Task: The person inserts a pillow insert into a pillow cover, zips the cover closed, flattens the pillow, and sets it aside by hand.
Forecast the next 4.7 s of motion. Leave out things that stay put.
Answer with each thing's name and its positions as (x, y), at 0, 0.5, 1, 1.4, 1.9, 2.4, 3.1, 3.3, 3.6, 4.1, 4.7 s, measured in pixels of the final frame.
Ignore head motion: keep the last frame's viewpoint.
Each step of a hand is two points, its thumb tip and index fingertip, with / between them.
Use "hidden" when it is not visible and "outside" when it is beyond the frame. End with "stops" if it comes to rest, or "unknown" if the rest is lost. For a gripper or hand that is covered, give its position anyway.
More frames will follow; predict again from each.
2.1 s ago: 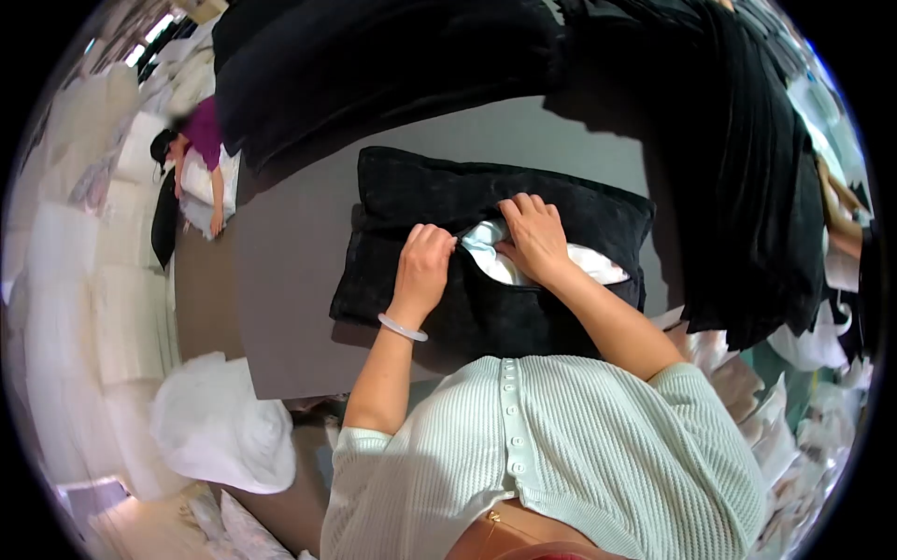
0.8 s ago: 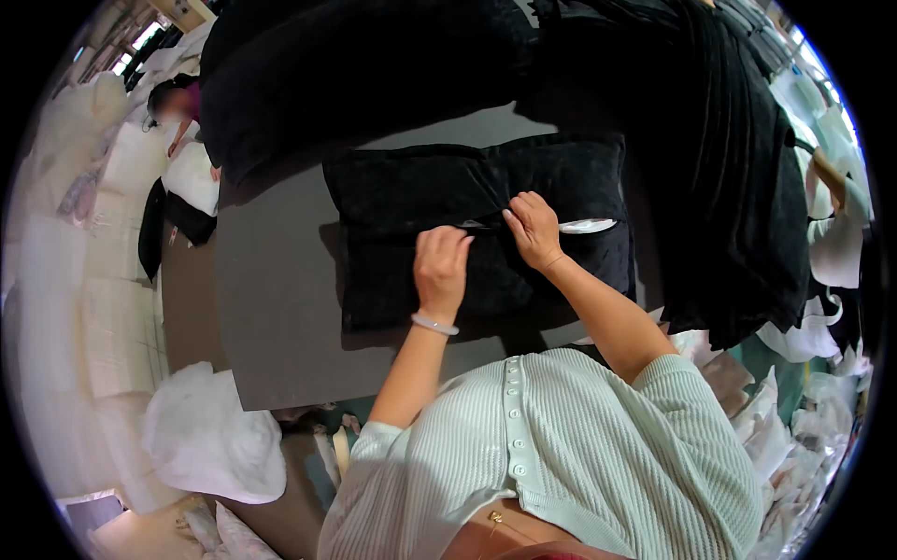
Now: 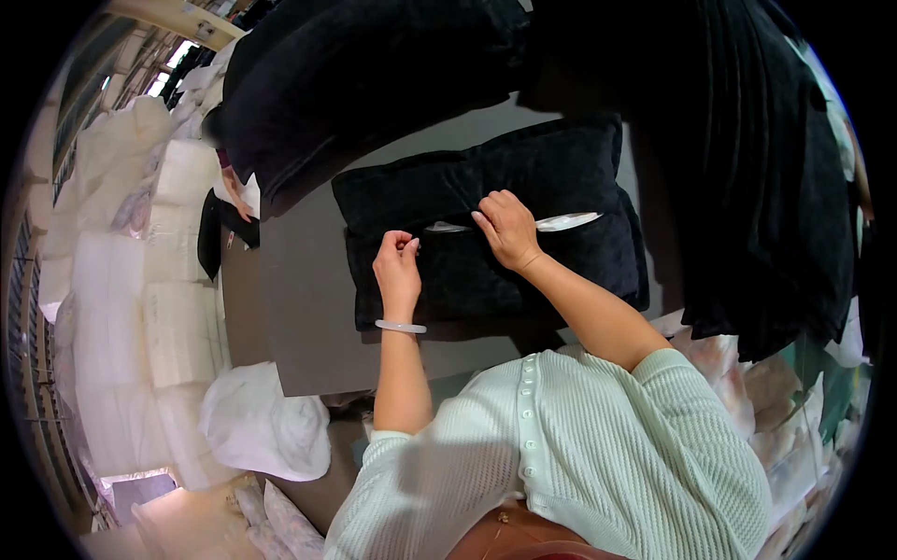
black velvet pillow cover: (488, 230) (510, 224) (512, 220) (505, 227) (486, 237) (471, 234) (498, 233) (505, 232) (523, 224) (551, 230) (570, 227)
white pillow insert: (555, 223) (568, 218) (539, 207) (529, 206) (548, 200) (542, 206) (534, 215) hidden hidden hidden hidden
left hand: (413, 239)/(409, 241) (485, 232)/(483, 229) (502, 214)/(501, 214) (508, 216)/(502, 208) (529, 227)/(523, 213) (541, 205)/(533, 205) (511, 220)/(500, 217) (566, 222)/(559, 218) (601, 218)/(597, 215) (620, 220)/(626, 219) (623, 207)/(625, 202)
right hand: (475, 214)/(487, 215) (488, 220)/(487, 212) (561, 213)/(559, 187) (549, 197)/(553, 179) (549, 160)/(549, 157) (553, 191)/(567, 199) (568, 194)/(582, 208) (569, 195)/(580, 208) (604, 191)/(594, 199) (625, 223)/(631, 214) (630, 208)/(630, 208)

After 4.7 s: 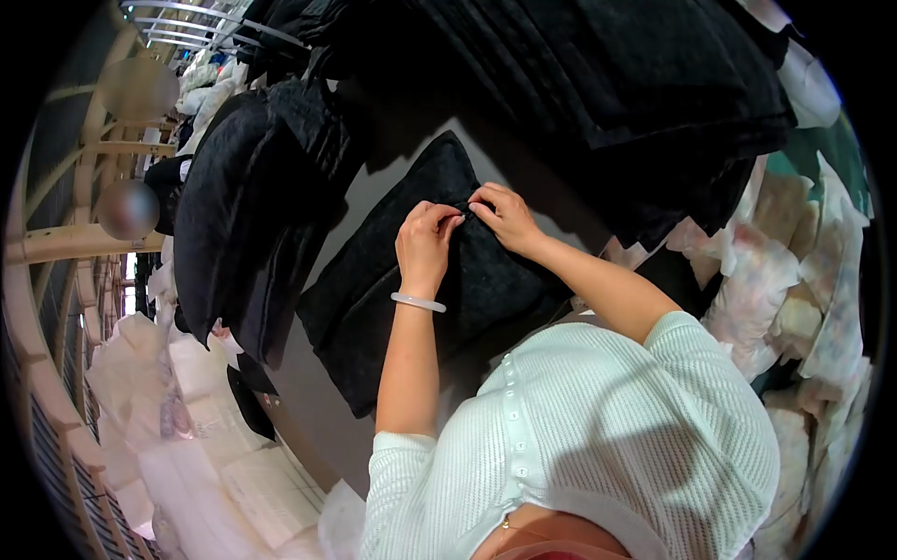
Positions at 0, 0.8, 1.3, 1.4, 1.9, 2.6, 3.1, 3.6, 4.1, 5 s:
black velvet pillow cover: (428, 269) (423, 268) (412, 281) (409, 282) (404, 290) (395, 296) (403, 295) (400, 297) (403, 294) (412, 286)
left hand: (456, 218)/(454, 213) (449, 220)/(435, 205) (415, 244)/(408, 241) (416, 241)/(411, 242) (420, 244)/(415, 247) (422, 245)/(418, 248) (443, 230)/(440, 227) (443, 227)/(440, 224) (448, 226)/(444, 226) (451, 229)/(456, 217)
right hand: (473, 207)/(476, 205) (477, 214)/(478, 208) (468, 226)/(470, 209) (470, 228)/(472, 209) (469, 228)/(472, 215) (466, 225)/(469, 205) (463, 226)/(469, 204) (471, 225)/(464, 206) (484, 217)/(477, 204) (478, 206)/(481, 198)

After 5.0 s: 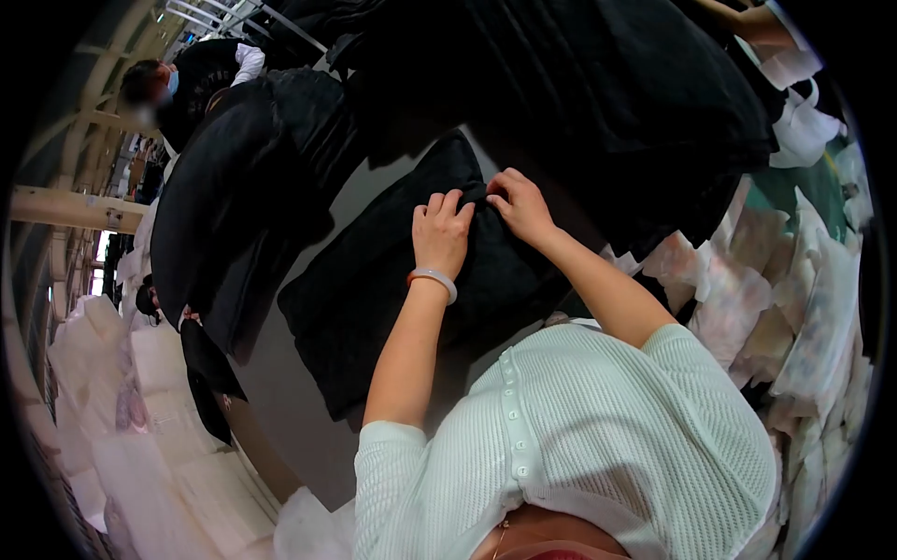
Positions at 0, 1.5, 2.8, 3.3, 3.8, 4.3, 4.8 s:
black velvet pillow cover: (418, 269) (420, 264) (407, 275) (405, 278) (403, 285) (387, 303) (391, 297)
left hand: (466, 215)/(471, 204) (466, 201)/(463, 190) (449, 217)/(447, 216) (448, 218)/(444, 216) (445, 216)/(442, 216) (464, 255)/(439, 214) (306, 341)/(303, 352)
right hand: (490, 198)/(494, 191) (482, 197)/(489, 192) (474, 212)/(480, 188) (479, 210)/(474, 197) (471, 200)/(475, 198) (481, 217)/(454, 206) (462, 223)/(466, 182)

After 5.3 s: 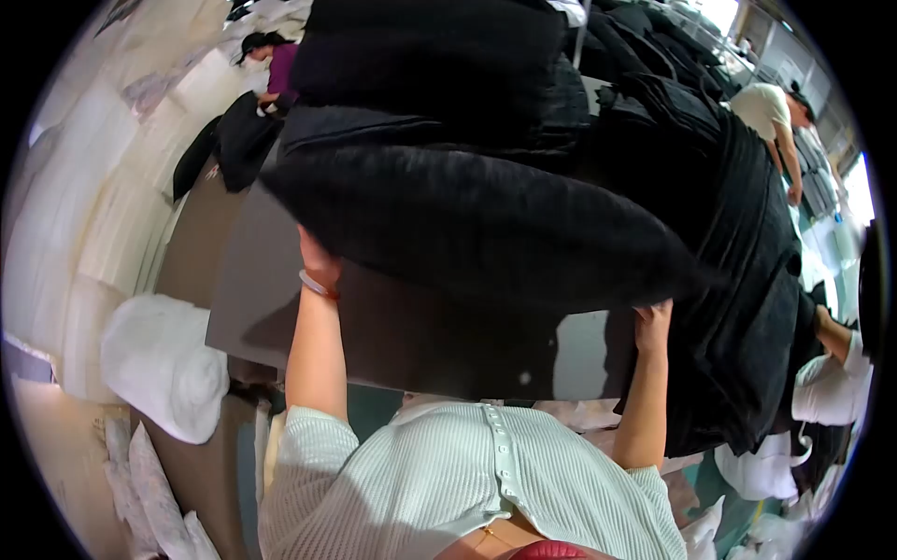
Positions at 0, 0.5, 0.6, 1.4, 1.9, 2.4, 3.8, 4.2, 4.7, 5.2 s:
black velvet pillow cover: (484, 224) (447, 278) (443, 282) (453, 306) (450, 306) (453, 303) (450, 295) (455, 298) stops
left hand: (291, 216)/(322, 196) (314, 299)/(316, 309) (301, 295)/(309, 307) (329, 285)/(327, 291) (326, 274)/(329, 281) (333, 237)/(334, 257) (447, 347)/(457, 302) (370, 338)/(376, 295) (375, 323)/(367, 300) (298, 319)/(297, 309)
right hand: (640, 293)/(647, 269) (590, 318)/(582, 328) (605, 317)/(593, 318) (592, 266)/(592, 280) (583, 280)/(585, 292) (583, 235)/(589, 259) (493, 327)/(496, 286) (521, 346)/(520, 310) (535, 341)/(544, 306) (566, 348)/(574, 347)

